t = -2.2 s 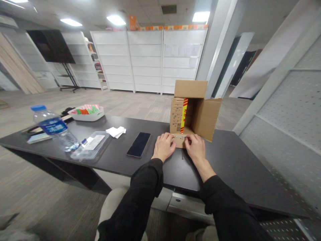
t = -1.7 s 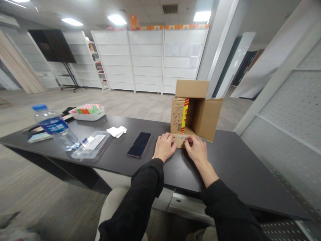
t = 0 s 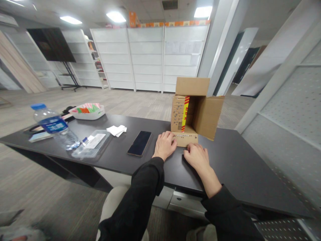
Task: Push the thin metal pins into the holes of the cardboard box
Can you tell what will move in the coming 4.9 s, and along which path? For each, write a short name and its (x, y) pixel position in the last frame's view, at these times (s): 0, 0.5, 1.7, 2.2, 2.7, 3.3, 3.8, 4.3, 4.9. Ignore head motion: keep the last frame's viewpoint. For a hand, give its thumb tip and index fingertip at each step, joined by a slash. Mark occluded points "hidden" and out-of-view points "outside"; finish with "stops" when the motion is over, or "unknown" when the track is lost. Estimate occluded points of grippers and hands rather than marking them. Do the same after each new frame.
thin metal pin: hidden hidden (190, 143) (186, 143) (190, 139) (192, 135) (192, 134) (193, 134) hidden
right hand: (188, 151)/(187, 152) (189, 150)/(188, 152) (190, 144)/(189, 144) (186, 144)/(184, 143) (188, 140)/(187, 139) (195, 134)/(195, 132) (193, 133)/(193, 131) (193, 134)/(193, 133) (190, 135)/(189, 135)

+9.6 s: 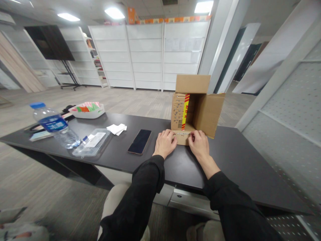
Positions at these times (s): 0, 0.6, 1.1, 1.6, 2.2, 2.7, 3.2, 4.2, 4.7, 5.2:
right hand: (191, 136)/(190, 136) (191, 135)/(190, 136) (189, 136)/(188, 134) (184, 137)/(182, 134) (178, 138)/(177, 136) (174, 137)/(174, 136) (174, 137)/(173, 137) (178, 138)/(176, 136) stops

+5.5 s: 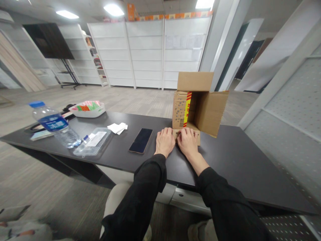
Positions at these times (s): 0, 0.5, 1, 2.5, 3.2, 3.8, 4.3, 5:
right hand: (180, 135)/(179, 135) (180, 135)/(179, 134) (180, 134)/(180, 134) (181, 147)/(180, 149) (178, 153)/(177, 154) stops

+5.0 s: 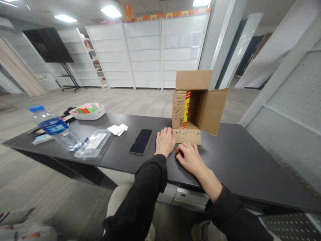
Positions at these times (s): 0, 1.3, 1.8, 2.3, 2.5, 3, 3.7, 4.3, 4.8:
right hand: (180, 153)/(178, 154) (186, 142)/(183, 142) (185, 133)/(183, 132) (182, 135)/(181, 132) (182, 135)/(181, 132) (182, 136)/(181, 133) (182, 136)/(180, 133) (182, 136)/(181, 133) (182, 134)/(181, 133)

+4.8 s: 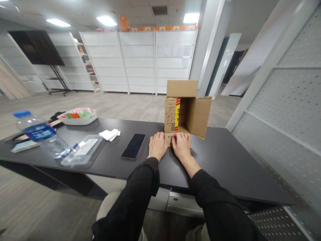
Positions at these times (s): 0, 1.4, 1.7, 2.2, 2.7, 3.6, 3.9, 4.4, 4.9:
thin metal pin: hidden (176, 136) (177, 137) (172, 152) stops
right hand: (174, 138)/(173, 138) (177, 137)/(175, 137) (179, 139)/(177, 139) (176, 154)/(174, 155) (174, 156)/(172, 158) (174, 156)/(170, 158) (174, 156)/(171, 158) (175, 150)/(174, 151) (179, 139)/(177, 138)

